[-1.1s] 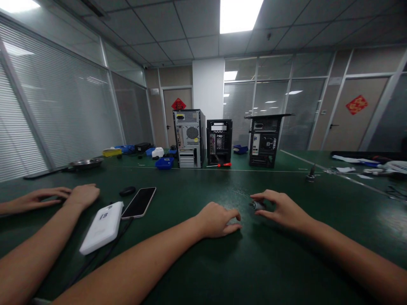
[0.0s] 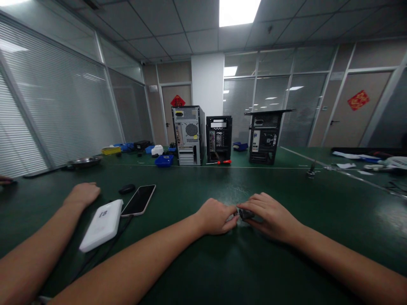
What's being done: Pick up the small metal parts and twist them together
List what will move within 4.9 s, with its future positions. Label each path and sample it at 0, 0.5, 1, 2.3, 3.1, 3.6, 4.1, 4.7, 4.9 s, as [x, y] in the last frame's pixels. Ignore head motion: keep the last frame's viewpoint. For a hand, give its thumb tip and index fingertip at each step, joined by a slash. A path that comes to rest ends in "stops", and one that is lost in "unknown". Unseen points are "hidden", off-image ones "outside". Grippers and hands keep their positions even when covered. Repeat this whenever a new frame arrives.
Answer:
left hand: [237, 219]/[232, 215] [237, 218]/[236, 212] [240, 220]/[232, 216] [242, 222]/[227, 220] stops
right hand: [248, 219]/[238, 207] [248, 219]/[238, 207] [249, 221]/[238, 212] [248, 225]/[235, 217] [292, 189]/[294, 185] [297, 187]/[299, 185] unknown

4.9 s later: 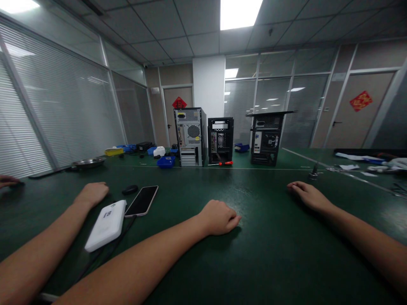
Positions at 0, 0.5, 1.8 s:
left hand: [240, 219]/[228, 224] [240, 220]/[228, 224] [245, 222]/[245, 218]
right hand: [289, 190]/[288, 186] [290, 184]/[286, 188] [245, 221]/[248, 218]

